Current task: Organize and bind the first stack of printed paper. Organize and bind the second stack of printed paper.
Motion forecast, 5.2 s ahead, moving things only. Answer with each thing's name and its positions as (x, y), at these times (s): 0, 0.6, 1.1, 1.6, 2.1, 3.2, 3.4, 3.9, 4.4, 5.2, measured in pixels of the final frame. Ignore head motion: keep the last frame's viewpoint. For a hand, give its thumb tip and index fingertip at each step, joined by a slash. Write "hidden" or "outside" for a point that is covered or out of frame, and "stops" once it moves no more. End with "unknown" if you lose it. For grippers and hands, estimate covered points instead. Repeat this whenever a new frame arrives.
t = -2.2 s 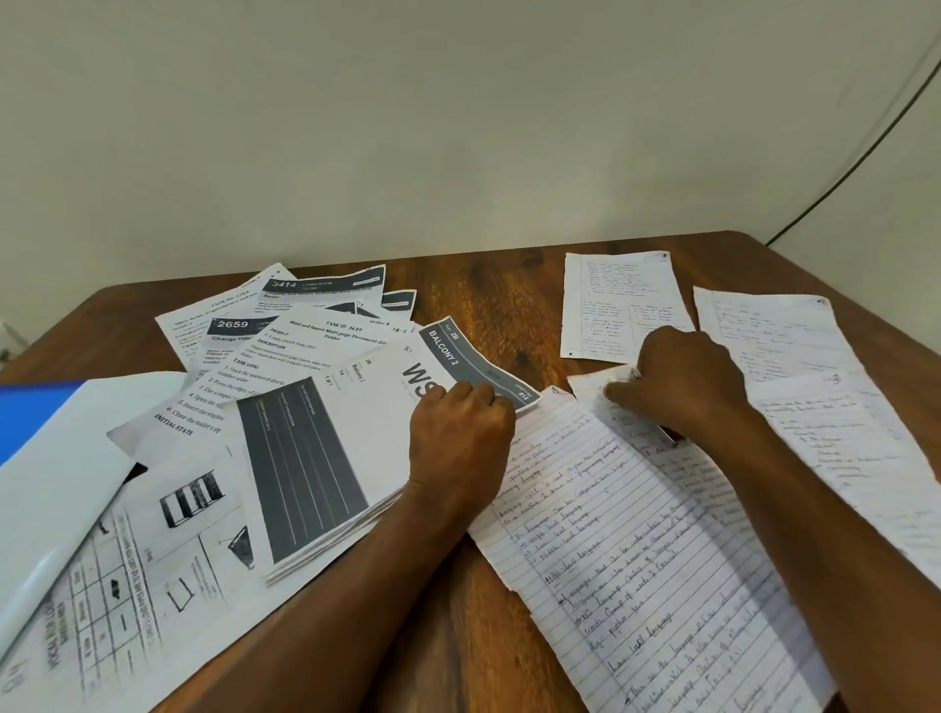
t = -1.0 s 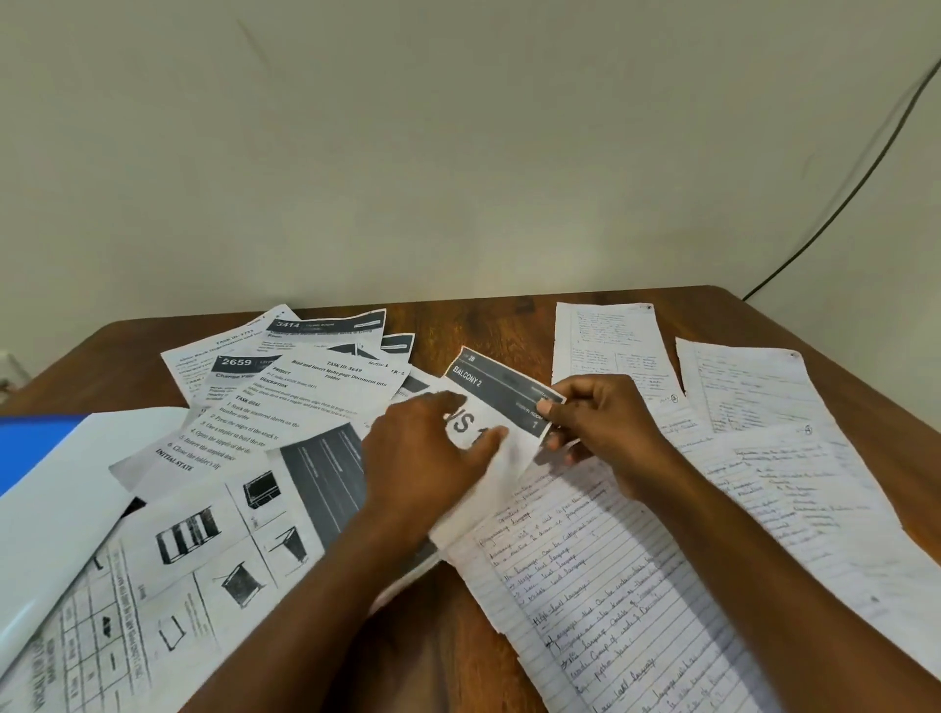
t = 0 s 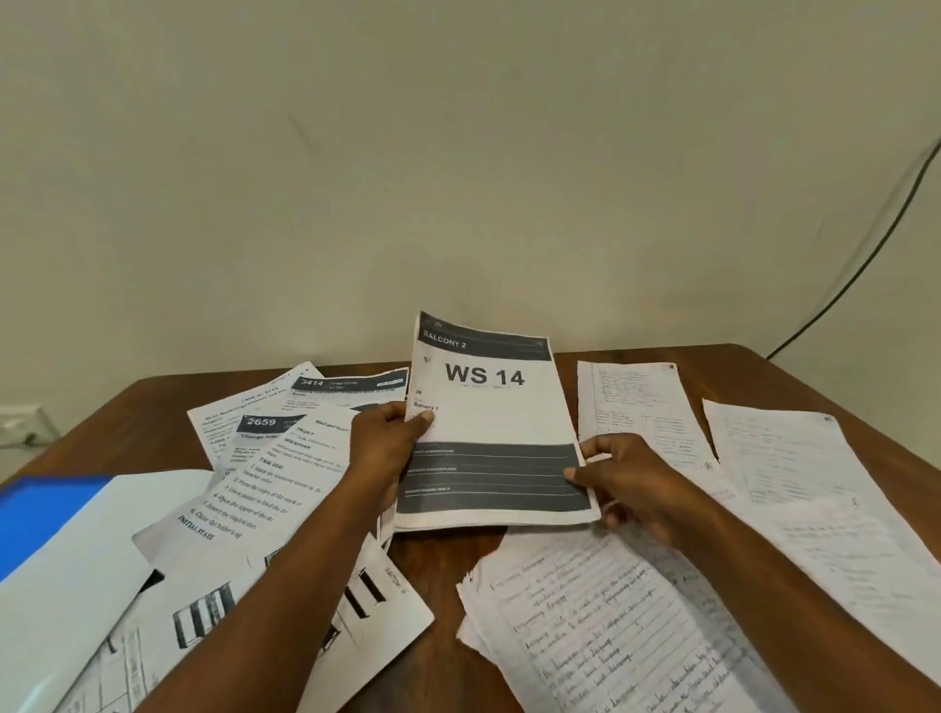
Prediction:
WS 14 printed paper stack: (493, 426) (513, 409) (512, 407) (511, 409) (539, 412) stops
metal stapler: (683, 536) (683, 536) (683, 536) (683, 536) (683, 536) (723, 538) (836, 547) (862, 587) (906, 620) hidden
handwritten lined sheet: (610, 632) (610, 632) (610, 632) (610, 632) (610, 632) (666, 689) outside outside outside (595, 678)
handwritten lined sheet: (706, 573) (706, 573) (706, 573) (706, 573) (706, 573) (706, 573) (706, 573) (706, 573) (633, 626) (612, 503)
sheet with furniture diagrams: (198, 632) (198, 632) (198, 632) (198, 632) (198, 632) (198, 632) (198, 632) (198, 632) (198, 632) outside
left hand: (432, 412)/(425, 408) (484, 456)/(453, 405) (488, 464)/(461, 420) (495, 463)/(456, 421) (524, 470)/(488, 433) (556, 616)/(500, 563) (508, 621)/(473, 563) (457, 598)/(425, 530) outside/(392, 571) (356, 678)/(304, 559)
right hand: (566, 472)/(571, 464) (574, 429)/(583, 428) (571, 425)/(587, 428) (584, 430)/(594, 421) (620, 437)/(631, 437) (729, 554)/(731, 538) (862, 574)/(853, 559) (835, 595)/(852, 568) (611, 643)/(618, 537) (597, 578)/(599, 521)

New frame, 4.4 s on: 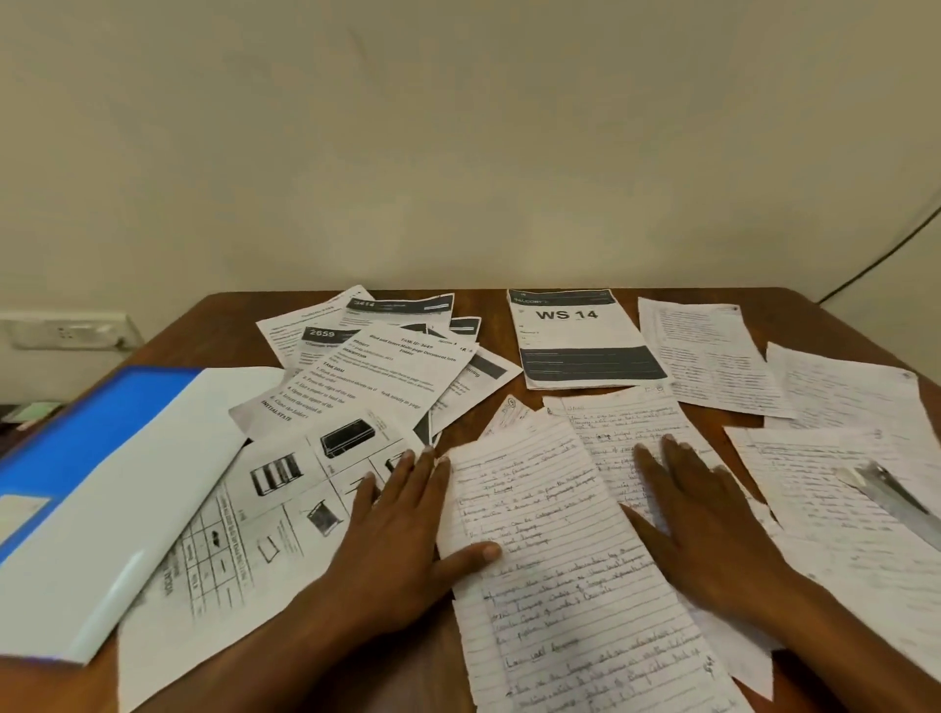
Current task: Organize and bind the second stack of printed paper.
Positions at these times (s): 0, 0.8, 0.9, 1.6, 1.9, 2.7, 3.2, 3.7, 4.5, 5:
handwritten lined sheet: (566, 566) (613, 536) (665, 525) (646, 439) stops
handwritten lined sheet: (654, 478) (644, 399) (641, 395) (648, 378) (648, 378) hidden hidden hidden hidden hidden
sheet with furniture diagrams: (265, 522) (264, 526) (268, 540) (342, 536) (348, 521) (353, 502) (332, 456) stops
Task 3649 instruction sheet: (360, 382) (360, 382) (360, 382) (358, 378) (376, 379) (374, 365) (364, 288) (363, 259) (503, 415) (469, 449)
left hand: (493, 546)/(445, 446) (421, 510)/(371, 432) (418, 525)/(362, 440) (394, 411)/(356, 371) (353, 393)/(293, 373) (308, 360)/(306, 364) (273, 331)/(268, 334) (268, 315)/(258, 315) (409, 395)/(404, 368) (382, 378)/(382, 357)
right hand: (631, 507)/(643, 438) (621, 470)/(627, 425) (665, 465)/(670, 421) (419, 464)/(415, 428) (406, 484)/(400, 442) (455, 404)/(454, 397) (469, 356)/(480, 340) (478, 313)/(484, 295) (529, 341)/(528, 322) (491, 362)/(490, 344)

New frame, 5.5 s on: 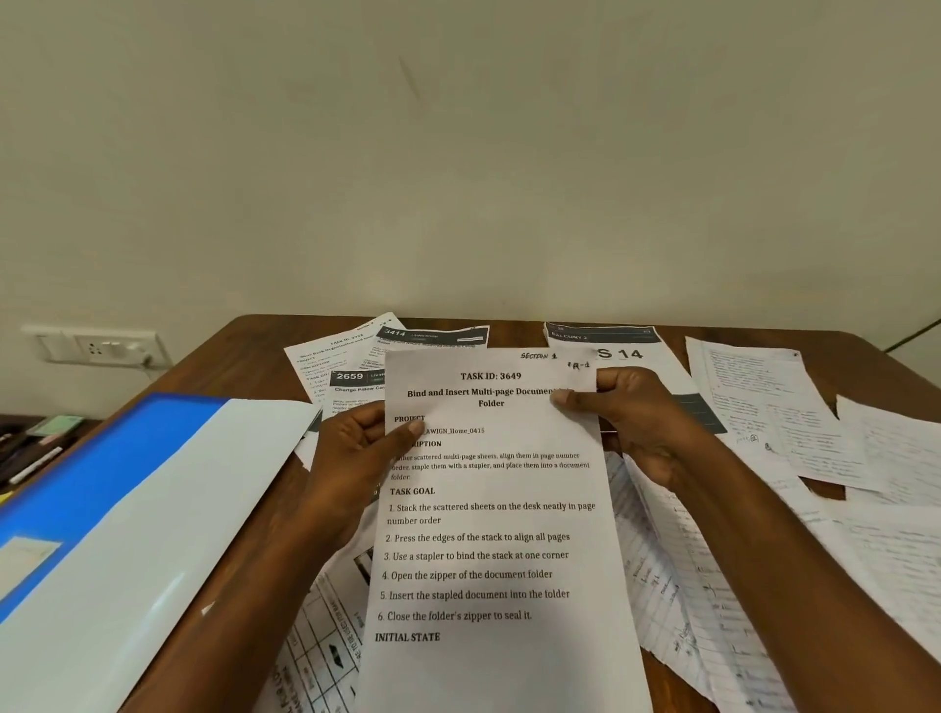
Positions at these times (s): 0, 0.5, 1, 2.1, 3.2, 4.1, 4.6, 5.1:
sheet with furniture diagrams: (324, 632) (324, 632) (324, 632) (517, 598) (549, 541) (523, 429) stops
Task 3649 instruction sheet: (497, 529) (428, 594) (434, 563) (391, 605) (397, 575) (389, 552) (397, 538) (422, 550)
2659 printed sheet: (356, 397) (356, 397) (356, 397) (356, 397) (356, 397) (375, 368) (434, 292) (495, 397)
left hand: (420, 427)/(422, 405) (424, 462)/(424, 450) (408, 452)/(412, 454) (393, 472)/(396, 474) (402, 474)/(400, 474) (394, 464)/(394, 468) (390, 459)/(390, 469) (391, 455)/(388, 464)
right hand: (554, 399)/(552, 387) (475, 481)/(473, 461) (463, 388)/(483, 400) (543, 561)/(535, 526) (577, 431)/(566, 422) (466, 363)/(471, 374) (519, 309)/(525, 314) (579, 395)/(578, 407)

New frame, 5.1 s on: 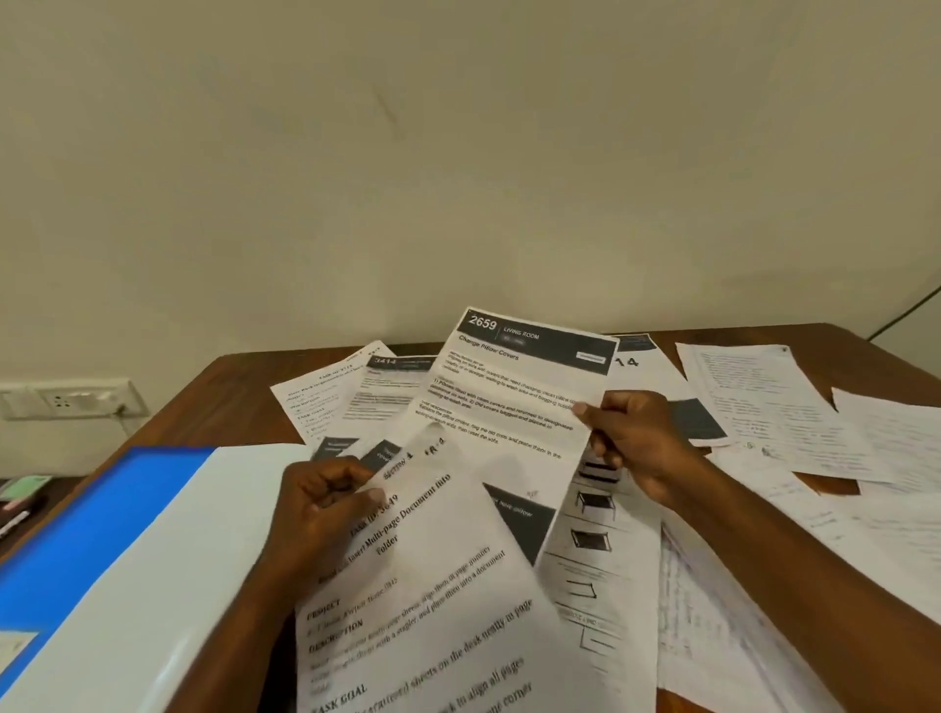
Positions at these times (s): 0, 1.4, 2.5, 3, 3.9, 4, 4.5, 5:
Task 3649 instruction sheet: (434, 595) (426, 625) (428, 602) (428, 590) (430, 586) stops
2659 printed sheet: (503, 426) (622, 593) (609, 565) stops
2946 printed sheet: (480, 457) (480, 457) (423, 420) (431, 384) (483, 366) (494, 347) (576, 296) (656, 238)
left hand: (391, 494)/(389, 504) (415, 510)/(422, 507) (410, 507)/(415, 508) (411, 506)/(418, 508) (411, 503)/(417, 507) (413, 502)/(418, 507) (405, 497)/(410, 504) (407, 499)/(410, 511)
right hand: (578, 411)/(578, 423) (622, 536)/(654, 536) (528, 399)/(534, 398) (549, 340)/(549, 336) (571, 319)/(571, 322) (583, 302)/(584, 305) (669, 205)/(664, 196) (774, 134)/(793, 127)

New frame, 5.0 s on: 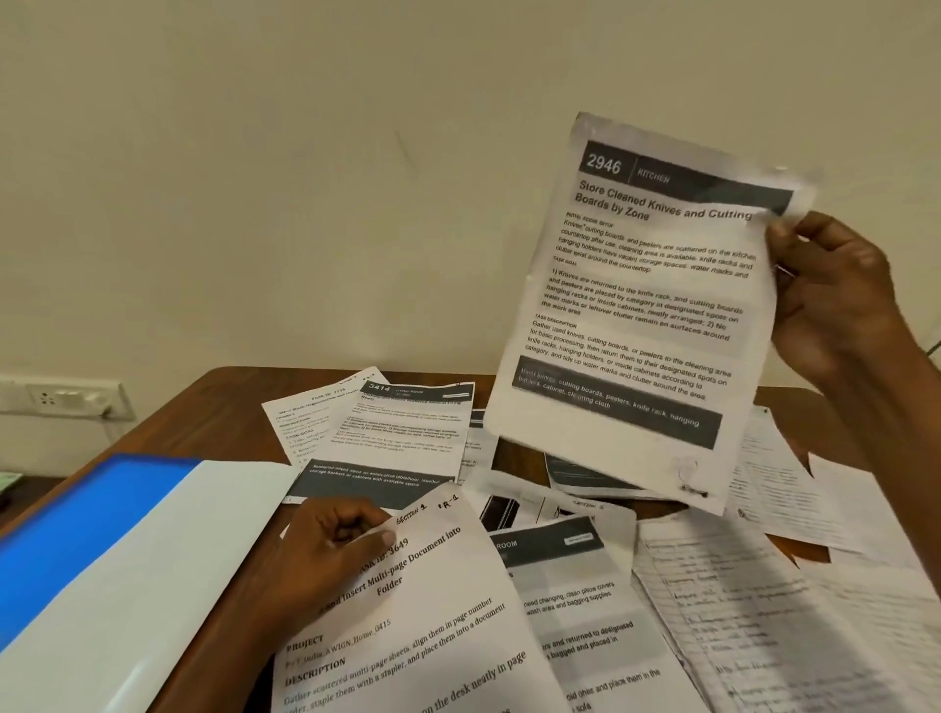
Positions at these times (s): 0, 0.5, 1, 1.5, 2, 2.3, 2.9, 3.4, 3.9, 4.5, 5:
Task 3649 instruction sheet: (412, 617) (413, 638) (410, 646) (418, 701) (436, 682) (436, 696) (436, 700) (450, 694) (428, 704) (435, 709) (437, 692)
2946 printed sheet: (647, 309) (613, 536) (601, 551) (580, 612) (527, 576) (525, 577) (522, 581) (522, 594) (527, 607) (526, 604) (523, 596)
left hand: (394, 533)/(396, 545) (392, 537)/(399, 542) (394, 536)/(398, 540) (392, 537)/(397, 541) (394, 525)/(395, 524) (399, 524)/(400, 526) (413, 545)/(411, 534) (413, 540)/(413, 524) (417, 540)/(417, 517) (408, 541)/(404, 530) (421, 537)/(408, 508)
right hand: (757, 225)/(774, 221) (634, 420)/(632, 419) (621, 432)/(619, 429) (590, 479)/(583, 474) (534, 476)/(529, 470) (512, 541)/(512, 526) (505, 527)/(509, 516) (505, 536)/(501, 516) (517, 551)/(496, 526) (515, 556)/(494, 526) (512, 558)/(489, 525)

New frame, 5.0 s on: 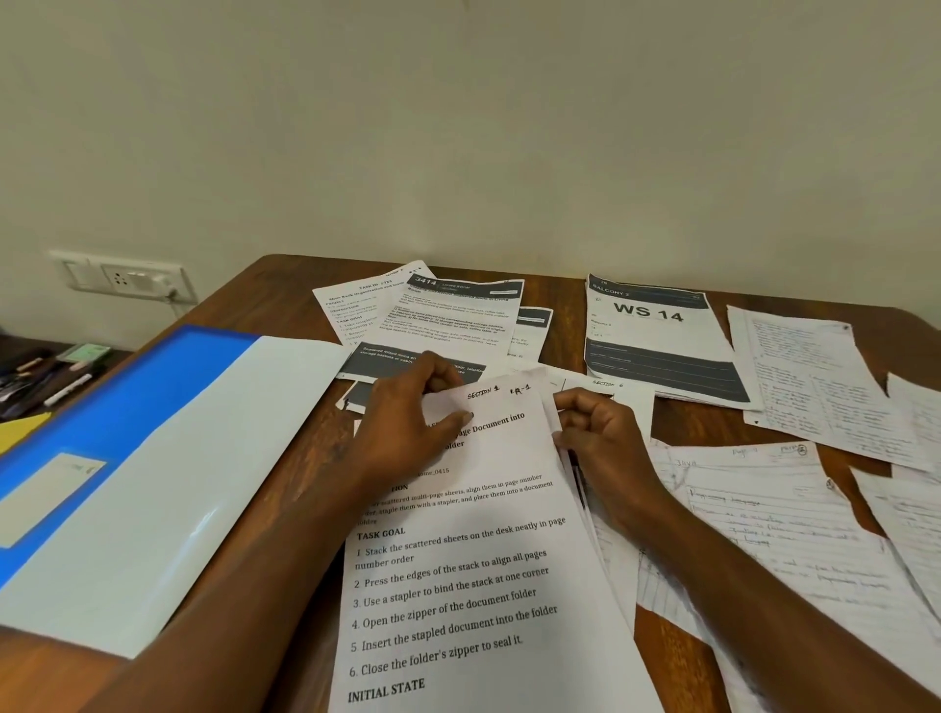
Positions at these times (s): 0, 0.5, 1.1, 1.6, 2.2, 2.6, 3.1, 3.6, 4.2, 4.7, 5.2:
Task 3649 instruction sheet: (478, 544) (478, 551) (454, 528) (444, 518) (429, 519) (429, 528) (426, 511) (428, 513) (427, 513) (432, 512) (419, 515)
2659 printed sheet: (701, 673) (701, 673) (701, 673) (579, 501) (580, 517) stops
2946 printed sheet: (568, 470) hidden hidden hidden (315, 439) stops
3414 printed sheets: (444, 331) (444, 331) (444, 331) (444, 331) (444, 331) (444, 331) (453, 327) (494, 290) (631, 286) (641, 465) (629, 473)
left hand: (468, 415)/(457, 387) (471, 399)/(464, 384) (459, 390)/(461, 390) (456, 393)/(457, 394) (436, 396)/(434, 396) (444, 401)/(442, 397) (441, 397)/(438, 393) (439, 397)/(437, 395) (436, 397)/(434, 401) stops
right hand: (556, 442)/(536, 410) (542, 420)/(531, 401) (553, 459)/(519, 421) (567, 461)/(557, 433) (489, 410)/(471, 405) (563, 346)/(573, 338) (528, 343)/(536, 346) (572, 291)/(578, 288) (704, 290)/(702, 285) (657, 395)/(640, 377) (607, 391)/(635, 364)

